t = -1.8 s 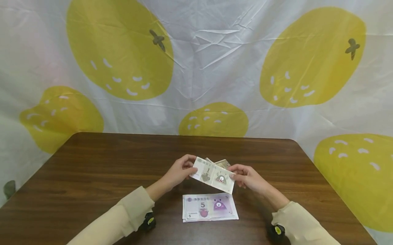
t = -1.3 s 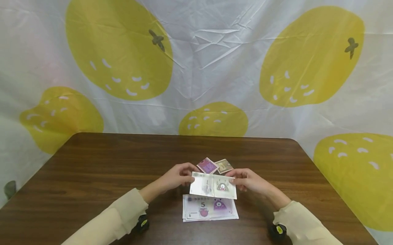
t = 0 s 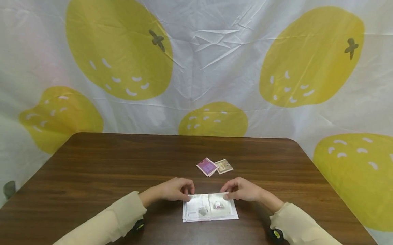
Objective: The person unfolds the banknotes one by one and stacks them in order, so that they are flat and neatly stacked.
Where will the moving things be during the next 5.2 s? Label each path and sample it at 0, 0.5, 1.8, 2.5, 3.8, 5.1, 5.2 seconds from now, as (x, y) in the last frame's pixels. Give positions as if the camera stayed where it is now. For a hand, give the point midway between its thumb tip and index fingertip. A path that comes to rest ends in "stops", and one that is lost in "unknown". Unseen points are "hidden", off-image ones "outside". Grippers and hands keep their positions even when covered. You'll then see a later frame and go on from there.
left hand: (193, 193) (193, 194) (193, 165) (198, 163) stops
right hand: (223, 191) (224, 192) (227, 166) (221, 165) (217, 167) stops

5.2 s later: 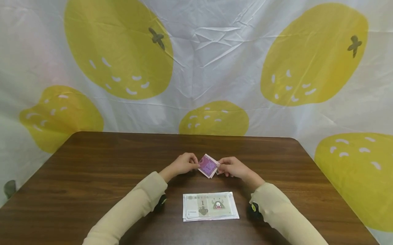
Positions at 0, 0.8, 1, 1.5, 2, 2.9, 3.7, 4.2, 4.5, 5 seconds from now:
purple 5-jiao play banknote: (208, 166) (209, 171) (210, 174) (211, 179) (210, 181) (209, 193) (211, 201) (209, 204) stops
left hand: (201, 163) (207, 161) (208, 163) (205, 168) (206, 168) (203, 181) (198, 189) (197, 192) (197, 193) (196, 196)
right hand: (218, 164) (220, 169) (221, 170) (220, 171) (223, 171) (224, 178) (227, 186) (226, 190) stops

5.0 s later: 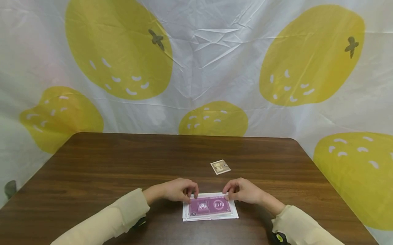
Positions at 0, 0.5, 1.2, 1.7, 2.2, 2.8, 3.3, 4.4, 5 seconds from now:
brown 1-jiao play banknote: (220, 167) (220, 167) (220, 167) (220, 167) (220, 167) (218, 170) (217, 173) (213, 158) (215, 161)
left hand: (195, 195) (195, 196) (201, 170) (205, 161) (210, 163) (211, 165) (212, 167) (208, 157) (210, 157)
right hand: (226, 192) (226, 190) (234, 169) (234, 162) (230, 164) (226, 167) (225, 168) (223, 160) (224, 161)

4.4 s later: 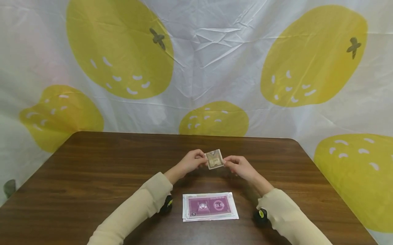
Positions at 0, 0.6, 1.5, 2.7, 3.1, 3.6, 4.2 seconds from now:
brown 1-jiao play banknote: (214, 159) (216, 161) (215, 170) (212, 176) (211, 180) (213, 189) (209, 201)
left hand: (208, 158) (211, 157) (213, 162) (208, 165) (206, 169) (202, 178) (200, 189)
right hand: (224, 160) (225, 161) (224, 165) (225, 166) (225, 169) (227, 176) (225, 187)

